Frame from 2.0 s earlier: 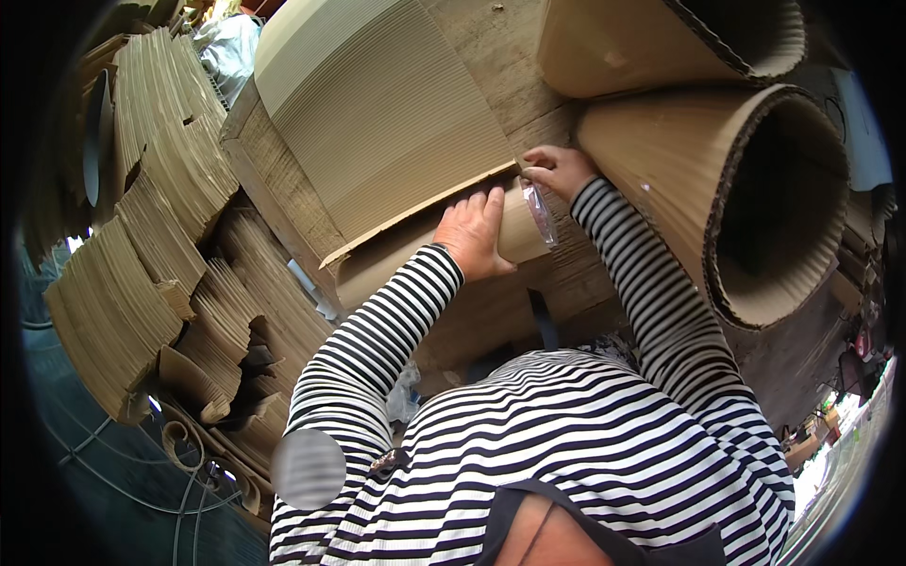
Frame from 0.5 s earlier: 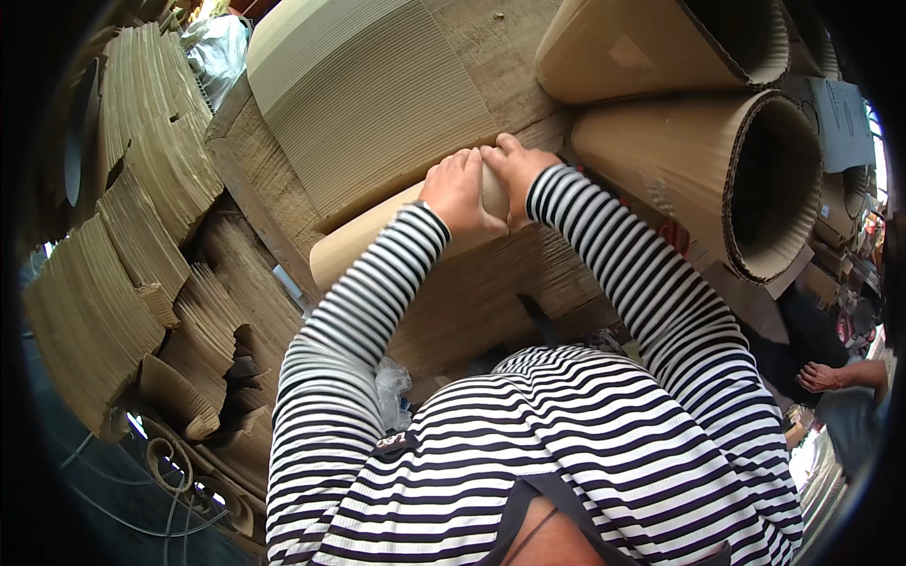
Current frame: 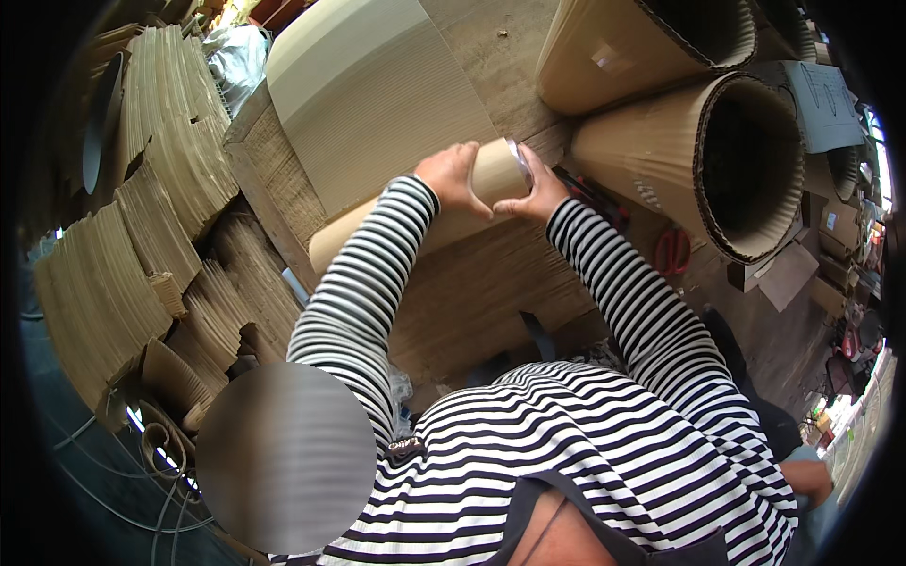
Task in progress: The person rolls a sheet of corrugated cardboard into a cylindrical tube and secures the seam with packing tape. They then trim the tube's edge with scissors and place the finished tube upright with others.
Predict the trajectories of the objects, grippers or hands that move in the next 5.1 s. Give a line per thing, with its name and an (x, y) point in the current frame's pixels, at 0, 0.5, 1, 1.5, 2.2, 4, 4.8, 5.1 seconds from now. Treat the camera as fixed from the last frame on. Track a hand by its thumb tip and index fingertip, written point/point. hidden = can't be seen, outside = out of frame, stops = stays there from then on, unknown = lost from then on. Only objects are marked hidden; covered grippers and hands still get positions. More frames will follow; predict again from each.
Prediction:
rolled corrugated cardboard tube: (422, 209) (452, 280) (446, 257) (450, 219) (479, 284) (476, 302) stops
flat corrugated cardboard sheet: (375, 92) (415, 146) (397, 123) (397, 123) (412, 182) (394, 190) stops
red and black utility knife: (592, 197) (592, 197) (592, 197) (592, 197) (592, 197) (592, 197) (437, 274) (399, 316)
left hand: (486, 216)/(474, 145) (525, 290)/(514, 218) (514, 256)/(499, 192) (488, 223)/(480, 164) (521, 282)/(509, 229) (539, 313)/(515, 252) (551, 307)/(541, 263) (540, 294)/(535, 273)
right hand: (496, 208)/(518, 142) (544, 282)/(529, 250) (540, 268)/(514, 195) (510, 231)/(541, 190) (571, 277)/(593, 227) (571, 253)/(567, 218) (479, 257)/(448, 243) (429, 297)/(401, 296)

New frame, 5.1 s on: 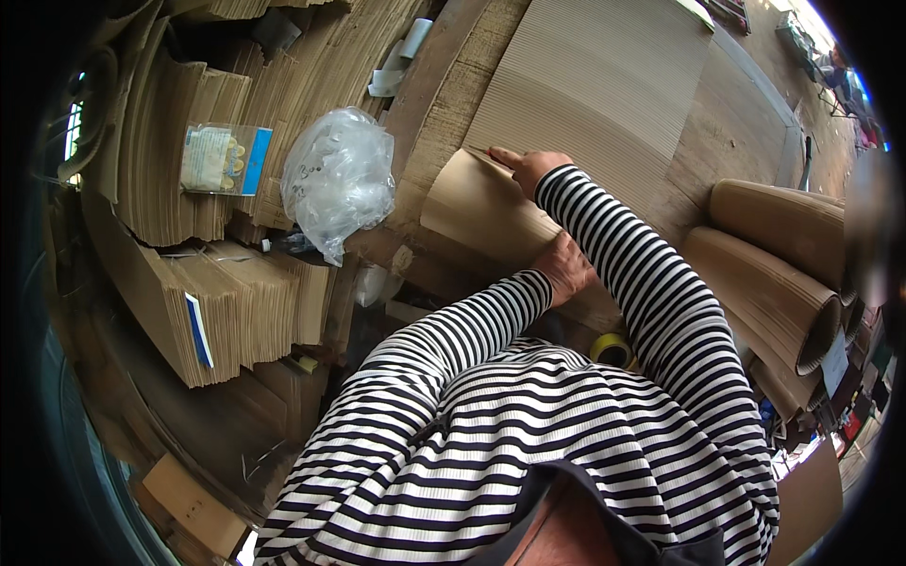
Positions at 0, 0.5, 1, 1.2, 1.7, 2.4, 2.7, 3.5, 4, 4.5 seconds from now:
rolled corrugated cardboard tube: (521, 226) (516, 233) (531, 228) (535, 232) (538, 232) (534, 233) (535, 236) (534, 228) (528, 259) (517, 282)
flat corrugated cardboard sheet: (595, 88) (595, 88) (595, 88) (595, 88) (595, 88) (587, 108) (580, 100) (591, 83) stops
red and black utility knife: (493, 157) (489, 160) (592, 217) (631, 240) (677, 278) hidden hidden (649, 290) stops
left hand: (584, 273)/(594, 258) (570, 285)/(581, 262) (566, 291)/(602, 247) (567, 290)/(606, 246) (567, 289)/(607, 245) (562, 289)/(602, 246) (562, 290)/(603, 248) (585, 272)/(593, 233) (597, 250)/(595, 241) (569, 266)/(566, 261)
right hand: (516, 176)/(492, 149) (503, 171)/(492, 158) (612, 238)/(587, 204) (648, 265)/(627, 230) (671, 280)/(676, 258) (634, 177)/(638, 181) (667, 143)/(671, 146) (589, 307)/(612, 241) (583, 316)/(597, 274) (566, 310)/(561, 290)

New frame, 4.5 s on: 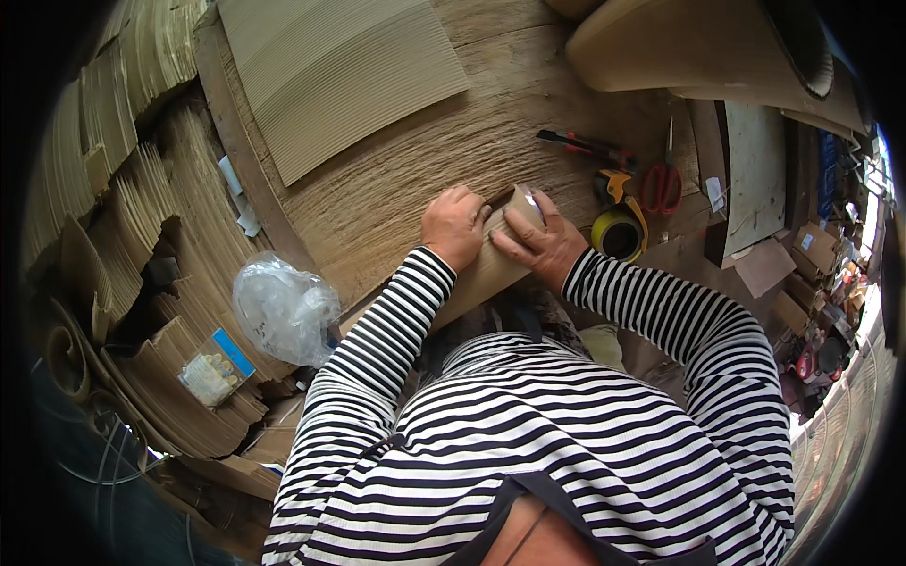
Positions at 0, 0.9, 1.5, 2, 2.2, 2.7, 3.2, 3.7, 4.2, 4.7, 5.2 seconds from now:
rolled corrugated cardboard tube: (453, 269) (457, 279) (464, 285) (453, 280) (447, 280) (445, 274) (445, 278) (444, 282) (452, 282) (471, 271) (403, 213)
yellow packing tape dispenser: (617, 218) (617, 218) (594, 203) (585, 236) (571, 239) (559, 227) (570, 245) (571, 290) (588, 333) (567, 294) (525, 194)
left hand: (487, 208)/(481, 206) (503, 271)/(496, 213) (507, 274)/(500, 218) (523, 283)/(537, 235) (527, 282)/(540, 232) (531, 281)/(534, 242) (533, 279)/(538, 237) (533, 280)/(539, 209) (535, 268)/(528, 189) (526, 255)/(515, 173) (488, 196)/(475, 117)
right hand: (525, 246)/(496, 238) (528, 258)/(508, 246) (611, 221)/(622, 196) (592, 264)/(602, 199) (569, 261)/(585, 203) (555, 247)/(573, 191) (578, 267)/(591, 212) (570, 319)/(587, 271) (590, 370)/(603, 324) (571, 327)/(576, 288) (532, 245)/(541, 191)

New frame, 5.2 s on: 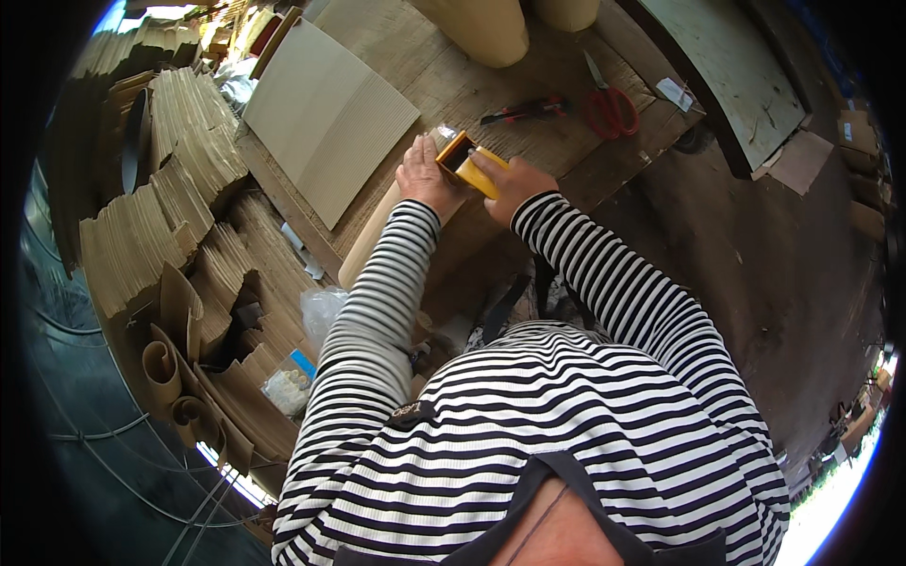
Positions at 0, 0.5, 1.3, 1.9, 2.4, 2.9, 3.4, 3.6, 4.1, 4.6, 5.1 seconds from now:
rolled corrugated cardboard tube: (403, 219) (415, 199) (375, 166) (433, 244) (427, 236) (420, 231) (365, 203) (369, 202) (368, 199) (419, 237) (413, 220)
yellow packing tape dispenser: (471, 167) (510, 185) (479, 153) (534, 226) (478, 192) (523, 203) (412, 147) (479, 172) (438, 144) (488, 205) (542, 224)
left hand: (467, 187)/(429, 133) (442, 167)/(416, 120) (411, 135)/(381, 88) (463, 196)/(469, 158) (469, 204)/(445, 146) (445, 196)/(427, 136) (419, 173)/(388, 126) (415, 173)/(385, 124) (384, 154)/(374, 112) (452, 210)/(448, 152) (446, 195)/(426, 138)
right hand: (494, 204)/(480, 159) (528, 217)/(512, 175) (497, 182)/(478, 143) (548, 255)/(535, 210) (502, 225)/(483, 179) (545, 235)/(525, 193) (437, 179)/(420, 141) (503, 198)/(475, 154) (468, 171)/(444, 139) (508, 239)/(496, 196) (561, 256)/(545, 212)

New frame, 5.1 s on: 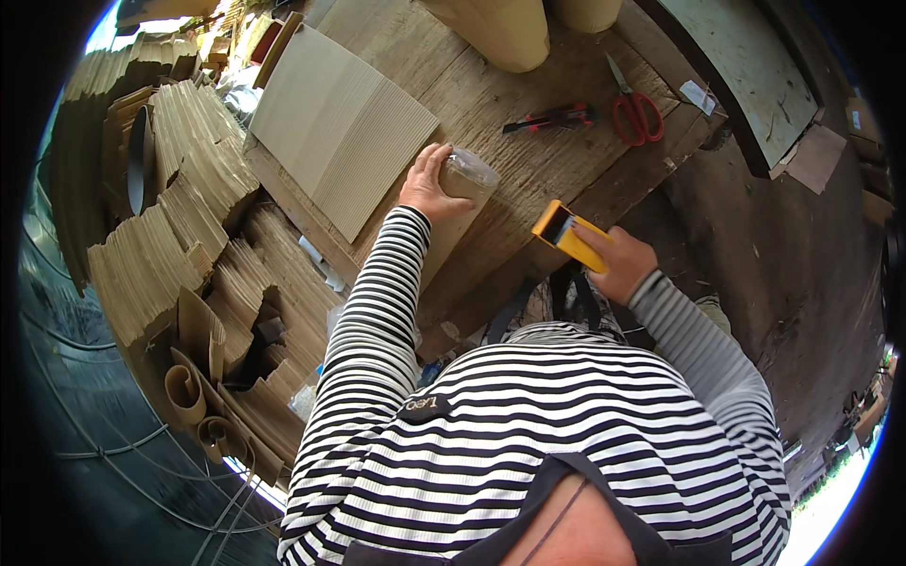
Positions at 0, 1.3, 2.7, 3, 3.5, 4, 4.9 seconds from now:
rolled corrugated cardboard tube: (436, 233) (392, 198) (439, 242) (439, 237) (443, 249) (443, 249) (440, 230)
yellow packing tape dispenser: (571, 236) (471, 159) (550, 212) (529, 197) (616, 219) (500, 227) (553, 171)
left hand: (469, 207)/(445, 147) (411, 153)/(406, 117) (463, 197)/(447, 145) (458, 186)/(441, 137) (521, 245)/(493, 178) (504, 258)/(463, 201) (517, 228)/(482, 164)
right hand: (590, 269)/(573, 225) (497, 180)/(477, 148) (572, 237)/(553, 202) (547, 214)/(532, 186) (631, 240)/(627, 191) (540, 226)/(509, 210) (571, 179)/(546, 152)

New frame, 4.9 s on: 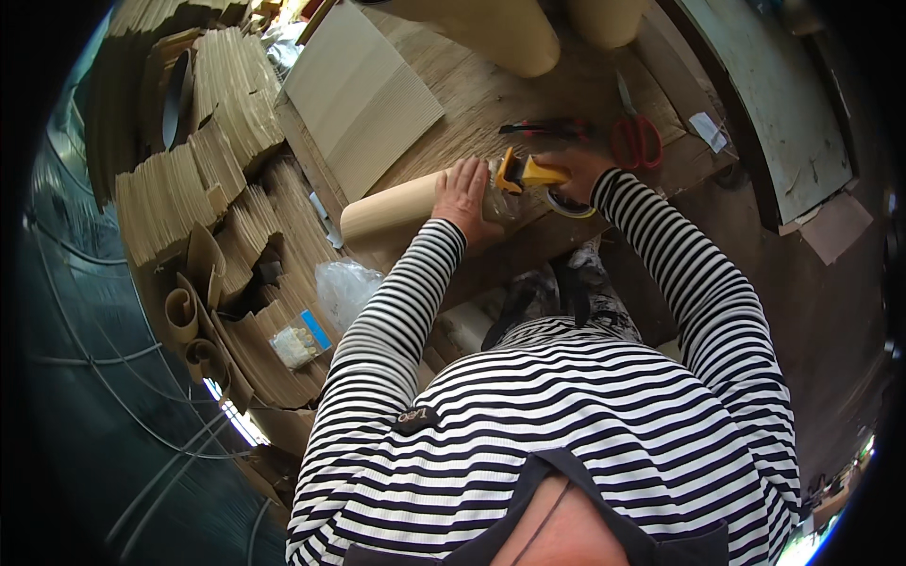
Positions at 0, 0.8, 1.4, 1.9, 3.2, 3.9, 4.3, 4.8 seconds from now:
rolled corrugated cardboard tube: (425, 212) (420, 190) (441, 263) (443, 267) (453, 239) (451, 218) (399, 224) (373, 265)
yellow packing tape dispenser: (538, 178) (503, 244) (529, 233) (549, 237) (489, 320) (563, 288) (605, 239) (564, 182)
left hand: (497, 225)/(475, 159) (496, 186)/(485, 128) (502, 284)/(471, 229) (504, 288)/(476, 229) (486, 190)/(464, 154) (370, 252)/(375, 252) (355, 204)/(312, 180) (418, 303)/(394, 286)
right hand: (554, 189)/(536, 159) (508, 248)/(508, 227) (549, 248)/(525, 207) (576, 245)/(549, 223) (497, 333)/(493, 306) (572, 309)/(583, 272) (603, 252)/(621, 211) (574, 199)/(584, 142)

